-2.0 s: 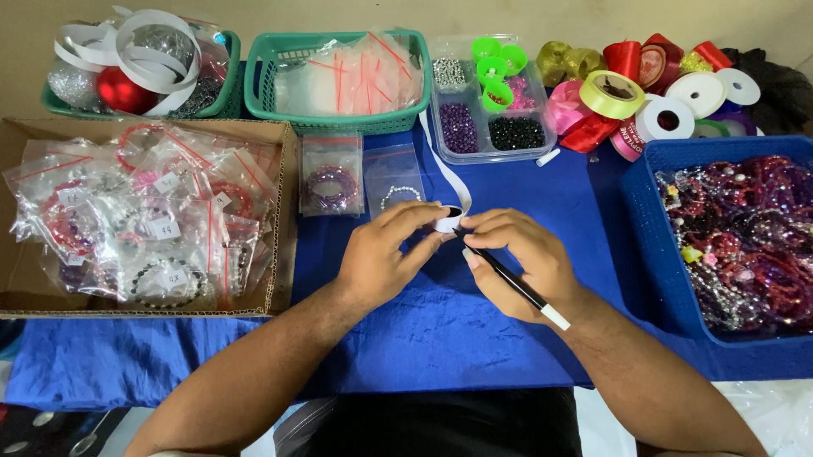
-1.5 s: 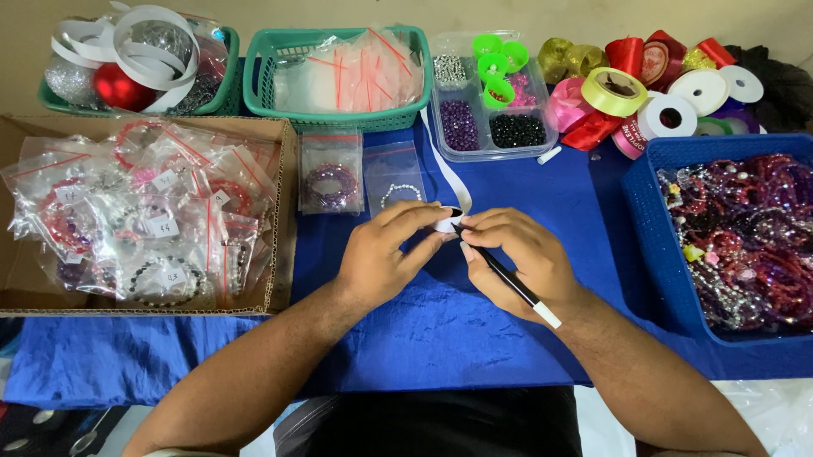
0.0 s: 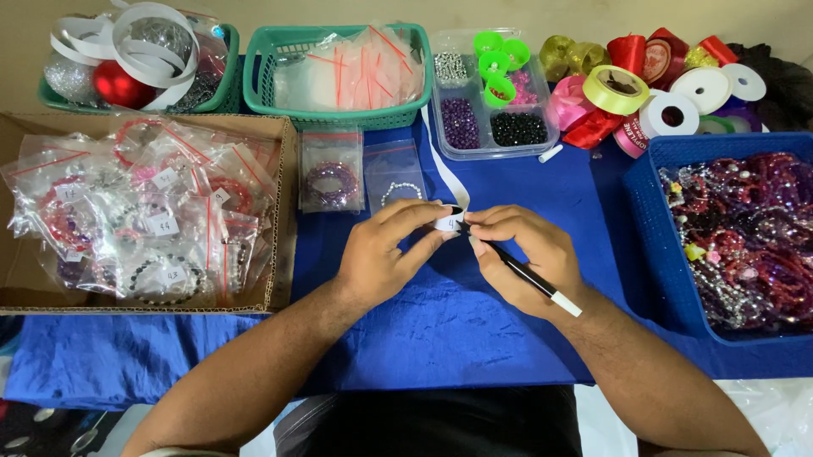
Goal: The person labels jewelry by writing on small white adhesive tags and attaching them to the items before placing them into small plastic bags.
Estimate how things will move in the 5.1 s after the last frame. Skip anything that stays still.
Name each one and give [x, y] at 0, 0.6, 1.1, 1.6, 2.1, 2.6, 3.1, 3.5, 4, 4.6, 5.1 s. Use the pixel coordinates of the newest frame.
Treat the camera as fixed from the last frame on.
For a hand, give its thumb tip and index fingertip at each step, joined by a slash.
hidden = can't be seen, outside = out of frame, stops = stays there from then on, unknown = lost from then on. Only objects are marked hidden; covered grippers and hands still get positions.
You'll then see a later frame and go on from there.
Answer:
black marker with white end: [523, 272] [526, 269] [543, 267] [567, 196] [547, 173] stops
roll of white adhesive labels: [450, 218] [449, 219] [448, 216] [437, 207] [438, 206] [446, 212] stops
small white numbered tag: [453, 222] [453, 223] [453, 220] [443, 212] [443, 211] [453, 217] [457, 214] [459, 211] stops
right hand: [478, 243]/[480, 233] [479, 242]/[481, 234] [490, 235]/[494, 228] [571, 187]/[579, 165] [499, 202]/[503, 185] [450, 226]/[460, 203] [455, 222]/[466, 203] [456, 223]/[468, 203] [455, 223]/[464, 205] [456, 221]/[469, 194] [457, 220]/[469, 203]

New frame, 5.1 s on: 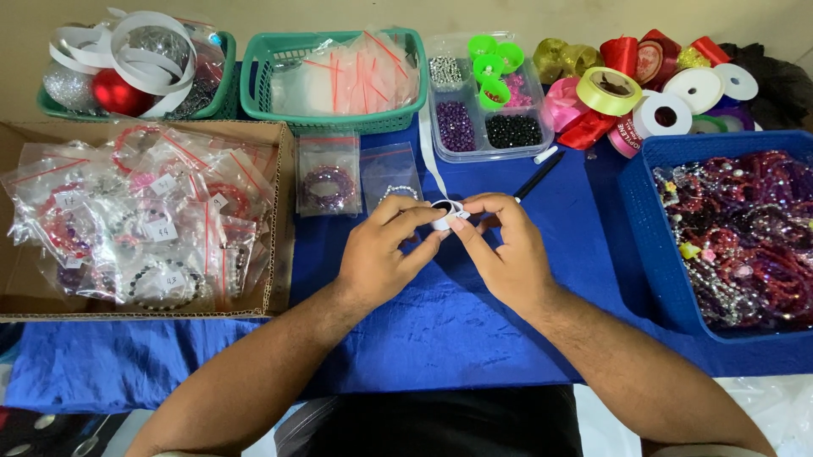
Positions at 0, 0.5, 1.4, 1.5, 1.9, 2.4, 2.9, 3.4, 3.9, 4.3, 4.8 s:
roll of white adhesive labels: [445, 213] [444, 214] [436, 198] [437, 199] [442, 187] [440, 180] stops
zip bag with white bead bracelet: [390, 176] [390, 176] [390, 176] [390, 176] [390, 176] [390, 176] [396, 180] [413, 192] [434, 225] [440, 235] [441, 235]
small white numbered tag: [461, 213] [460, 217] [483, 180] [478, 180] [457, 188] [450, 181] [472, 169] [486, 173] [463, 223] [454, 232] [451, 234]
left hand: [441, 239]/[439, 212] [439, 239]/[439, 211] [435, 217]/[440, 199] [433, 219]/[440, 200] [438, 221]/[440, 194] [439, 225]/[440, 188] [418, 218]/[402, 188] [379, 178]/[396, 185] [430, 219]/[436, 208] [431, 226]/[437, 221] [431, 227]/[437, 220]
right hand: [456, 224]/[467, 208] [458, 225]/[470, 218] [483, 204]/[495, 186] [479, 209]/[491, 187] [468, 220]/[465, 189] [465, 220]/[459, 182] [475, 207]/[480, 175] [483, 201]/[496, 180] [474, 222]/[480, 215] [461, 235]/[466, 228] [456, 238]/[463, 227]

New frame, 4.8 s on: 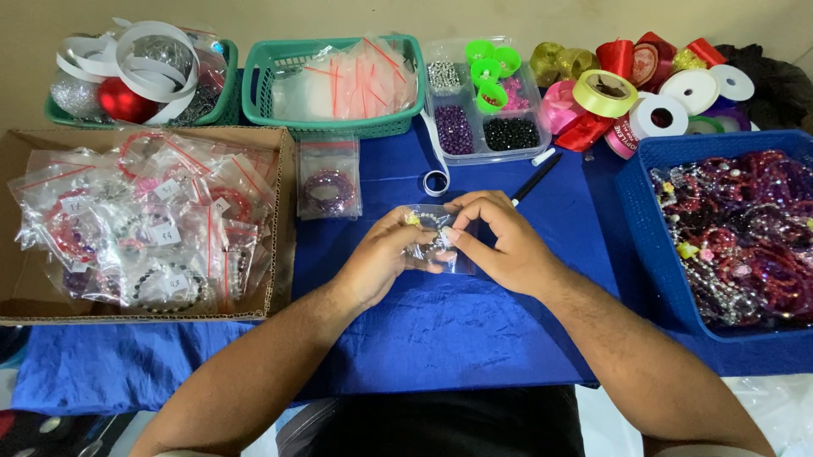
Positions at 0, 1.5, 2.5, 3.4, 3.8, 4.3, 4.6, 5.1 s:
black marker with white end: [535, 179] [535, 179] [535, 179] [539, 189] [465, 195] stops
roll of white adhesive labels: [436, 182] [436, 182] [436, 182] [433, 208] [431, 231] stops
zip bag with white bead bracelet: [434, 237] [330, 202] [154, 244] stops
small white numbered tag: [446, 236] [347, 200] [171, 238] stops
left hand: [427, 230]/[433, 224] [322, 206]/[326, 190] [334, 232]/[315, 192] [439, 221]/[430, 208] [440, 250]/[425, 233] [432, 252]/[430, 225] stops
right hand: [451, 241]/[458, 230] [488, 213]/[499, 190] [489, 205]/[499, 195] [516, 192]/[533, 198] [461, 236]/[449, 212] [452, 251]/[447, 220] [454, 250]/[450, 218] [455, 245]/[451, 219]

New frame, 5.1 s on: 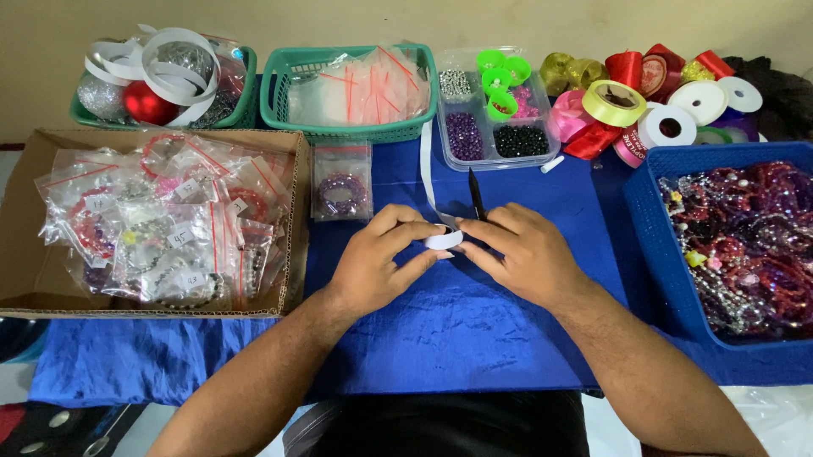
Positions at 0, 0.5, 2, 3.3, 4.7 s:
black marker with white end: [479, 206] [479, 201] [489, 219] [524, 271] [505, 283]
right hand: [463, 251]/[460, 225] [458, 254]/[459, 222] [459, 245]/[466, 218] [492, 249]/[506, 235] [464, 262]/[469, 251]

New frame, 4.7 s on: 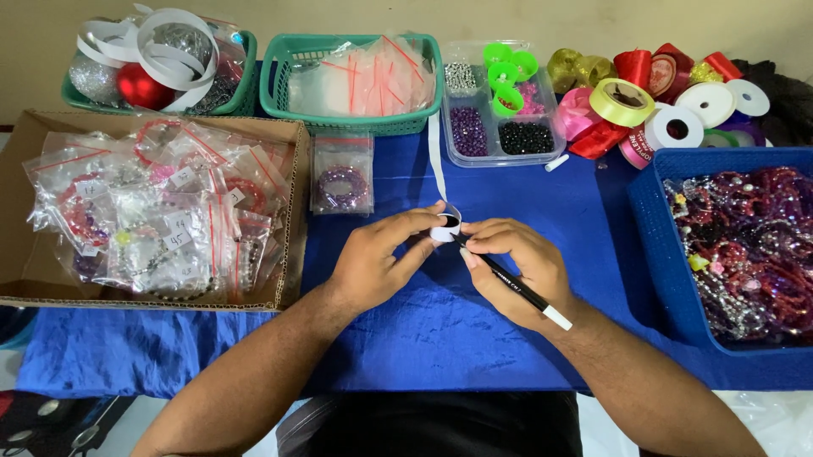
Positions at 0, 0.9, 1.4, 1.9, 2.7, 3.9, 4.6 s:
black marker with white end: [513, 283] [521, 282] [518, 280] [518, 283] [566, 198] [561, 190] [561, 190]
right hand: [468, 259]/[474, 248] [473, 259]/[481, 250] [475, 254]/[482, 247] [475, 255]/[484, 249] [579, 197]/[591, 174] [457, 238]/[464, 213] [455, 240]/[457, 217]

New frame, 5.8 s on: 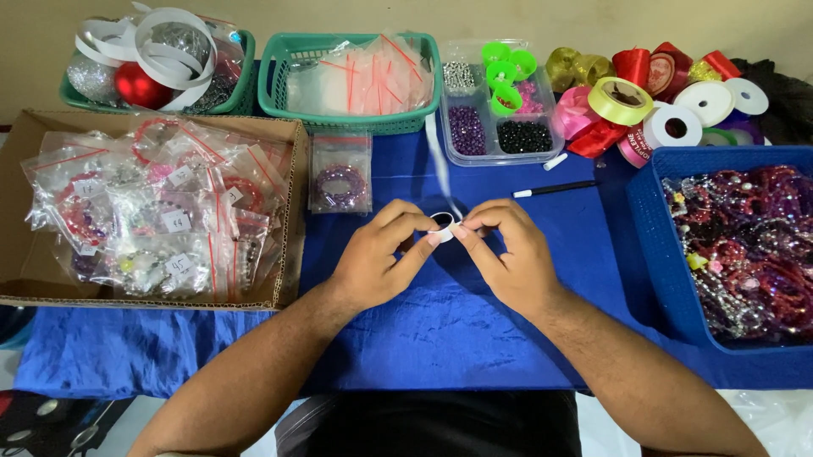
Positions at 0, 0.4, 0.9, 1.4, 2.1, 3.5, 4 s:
roll of white adhesive labels: [442, 226] [436, 211] [427, 210] stops
zip bag with purple bead bracelet: [340, 174] [340, 174] [340, 174] [340, 171] [437, 206] [449, 236] [447, 234]
small white numbered tag: [457, 226] [460, 220] [474, 209] [468, 217] [475, 219] [455, 229] [455, 232]
left hand: [435, 243]/[435, 230] [428, 228]/[428, 216] [424, 227]/[426, 217] [368, 204]/[347, 170] [389, 198]/[408, 202] [438, 242]/[451, 224] [439, 245]/[450, 224]
right hand: [459, 234]/[471, 226] [466, 229]/[473, 221] [489, 225]/[485, 212] [477, 232]/[479, 221] [486, 225]/[489, 221] [463, 227]/[483, 209] [474, 220]/[486, 211]

